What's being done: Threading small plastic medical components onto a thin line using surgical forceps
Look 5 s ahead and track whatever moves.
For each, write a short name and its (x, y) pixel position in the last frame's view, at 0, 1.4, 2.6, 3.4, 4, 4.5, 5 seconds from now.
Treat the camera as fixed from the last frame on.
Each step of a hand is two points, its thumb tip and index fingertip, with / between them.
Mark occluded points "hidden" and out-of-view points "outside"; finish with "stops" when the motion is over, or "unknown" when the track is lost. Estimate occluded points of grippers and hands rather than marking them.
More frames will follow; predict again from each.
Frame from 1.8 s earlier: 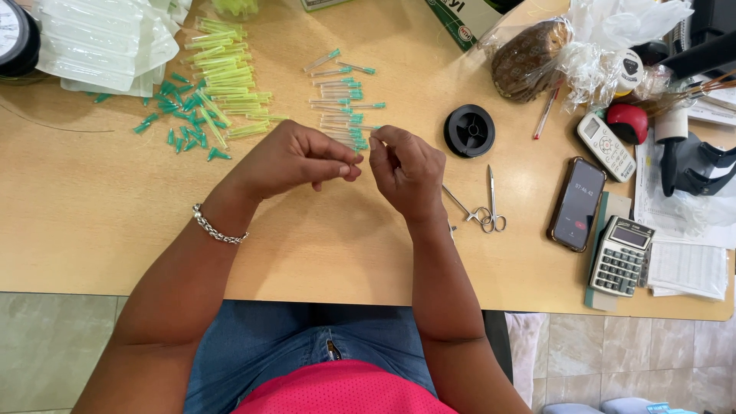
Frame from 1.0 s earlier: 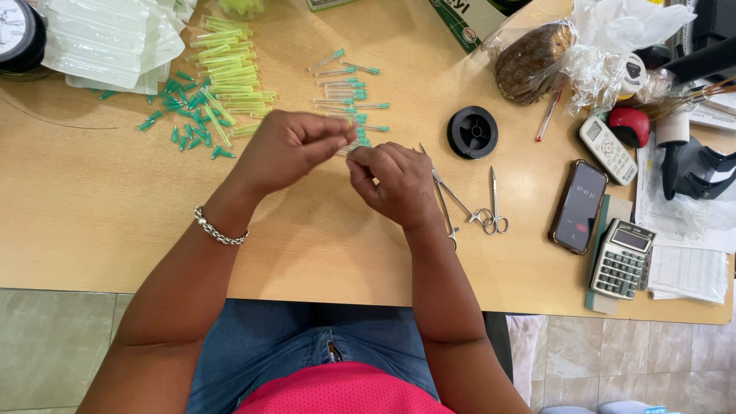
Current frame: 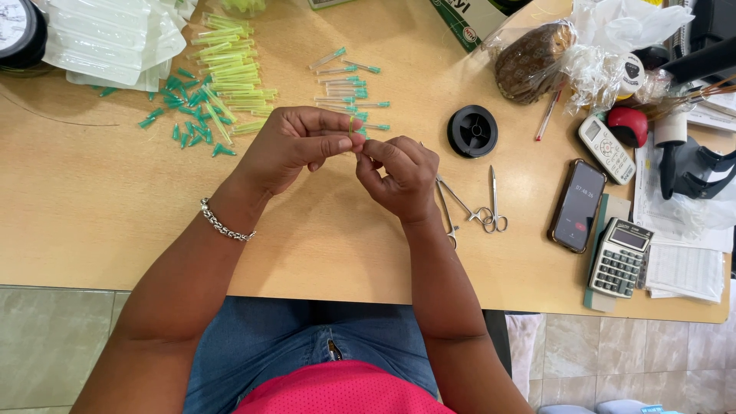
small yellow-hub needle: (352, 127) (365, 131) (357, 154) (347, 179) (359, 145) (354, 147) (350, 148)
left hand: (347, 146)/(354, 126) (357, 138)/(355, 146) (357, 172)/(355, 142) (346, 178)/(350, 145) (356, 144)/(357, 140) (342, 144)/(349, 144) (348, 147)/(344, 151)
right hand: (361, 147)/(361, 148) (364, 146)/(363, 150) (367, 155)/(361, 117) (348, 172)/(348, 165) (367, 139)/(367, 140) (328, 165)/(347, 115) (346, 155)/(342, 130)

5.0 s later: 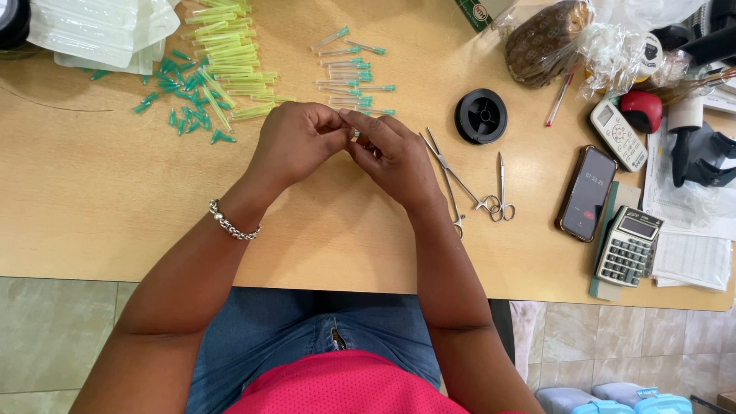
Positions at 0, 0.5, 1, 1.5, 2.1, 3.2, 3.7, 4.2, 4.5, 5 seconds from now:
small yellow-hub needle: (354, 135) (348, 135) (362, 134) (363, 135) (364, 133) (367, 127) (370, 135) (368, 140) stops
left hand: (352, 133)/(348, 138) (348, 142)/(345, 142) (356, 136)/(355, 135) (336, 139)/(332, 134) (356, 131)/(350, 127) (354, 124)/(368, 119) (369, 134)/(366, 139) (365, 145)/(365, 146) stops
right hand: (350, 142)/(346, 115) (353, 140)/(351, 129) (366, 138)/(367, 139) (372, 138)/(373, 137) (376, 134)/(377, 136) (371, 140)/(386, 100) (368, 145)/(374, 119) (366, 153)/(372, 136) (362, 161)/(371, 138) (374, 146)/(376, 141)

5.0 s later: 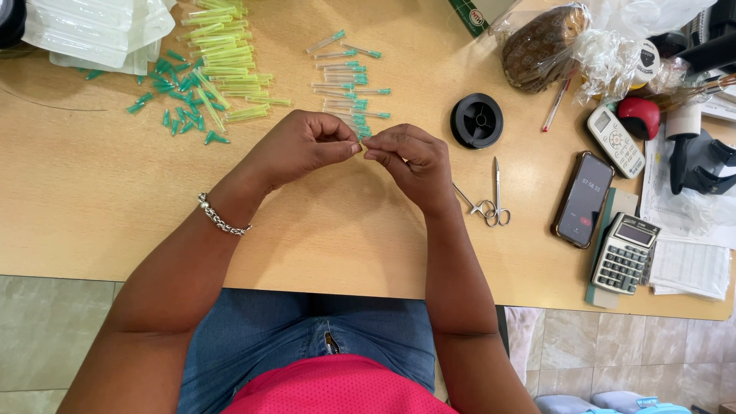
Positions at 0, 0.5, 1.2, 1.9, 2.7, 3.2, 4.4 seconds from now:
left hand: (358, 150)/(357, 149) (359, 146)/(357, 148) (349, 139)/(367, 131) (351, 139)/(366, 119) (230, 43)/(236, 40) (362, 141)/(351, 131) (344, 140)/(336, 133)
right hand: (365, 148)/(367, 144) (360, 154)/(363, 143) (364, 144)/(367, 138) (363, 140)/(368, 137) (375, 123)/(370, 118) (368, 145)/(370, 138) (399, 130)/(408, 111)

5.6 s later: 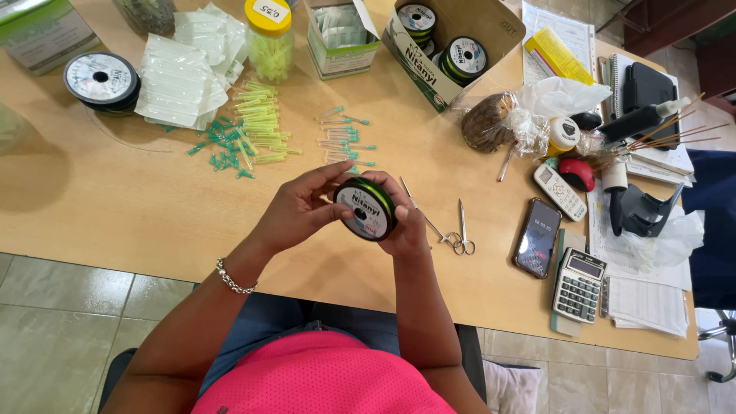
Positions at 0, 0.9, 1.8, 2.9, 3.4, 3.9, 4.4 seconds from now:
black Nitanyl line spool: (365, 208) (386, 174) (414, 178) (391, 211) (409, 207) (386, 219) (399, 223)
thin nylon line: hidden (333, 160) (352, 155) hidden hidden hidden (386, 210)
left hand: (355, 213)/(351, 163) (326, 169)/(327, 141) (316, 141)/(323, 144) unknown
right hand: (403, 211)/(366, 176) (375, 165)/(390, 148) (413, 170)/(430, 153) (379, 224)/(374, 199) (413, 190)/(410, 185) (384, 209)/(379, 201) (393, 213)/(394, 211)

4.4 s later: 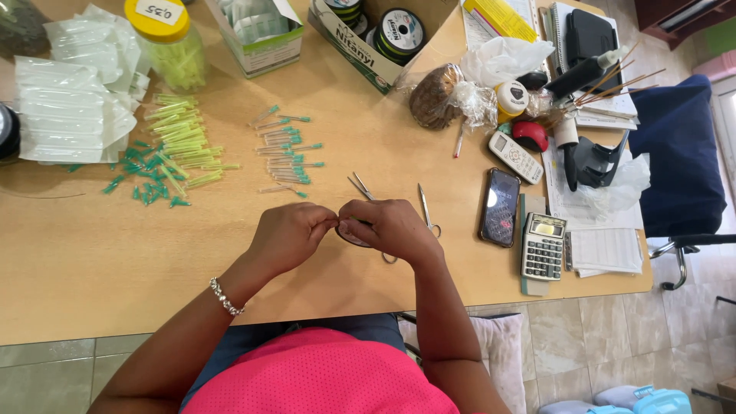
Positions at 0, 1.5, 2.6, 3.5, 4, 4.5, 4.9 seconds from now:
black Nitanyl line spool: (354, 230) (388, 168) stops
small steel scissors: (425, 212) (447, 214) (441, 208) (431, 216) stops
green-hub needle: (297, 193) (297, 193) (297, 193) (297, 193) (304, 180) (260, 149) (255, 154)
clear needle cap: (273, 190) (273, 190) (273, 190) hidden hidden (272, 201) (234, 214)
thin nylon line: (338, 219) (358, 166) (288, 166) (325, 188) (311, 174) (297, 160) (273, 169)
left hand: (332, 222)/(335, 220) (353, 164)/(351, 167) (279, 169)/(285, 167) (310, 190)/(313, 182) (302, 190)/(299, 192) (255, 155)/(254, 147) (250, 152)/(248, 148)
right hand: (345, 223)/(345, 220) (448, 230)/(453, 225) (430, 230)/(447, 219) (337, 194)/(339, 185) (440, 178)/(438, 178) (304, 165)/(308, 161) (294, 180)/(294, 179)

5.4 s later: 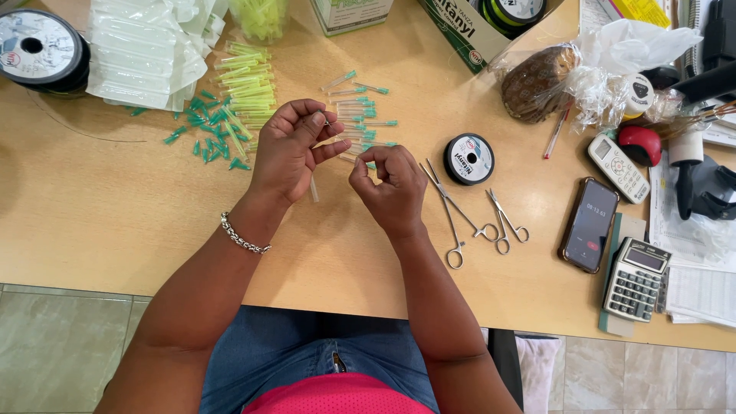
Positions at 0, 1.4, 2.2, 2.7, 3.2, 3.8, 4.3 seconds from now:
right hand: (365, 158)/(365, 160) (365, 157)/(365, 157) (365, 157)/(364, 158) (366, 157)/(365, 158) (366, 157)/(365, 157) (367, 157)/(366, 157) (353, 153)/(356, 147)

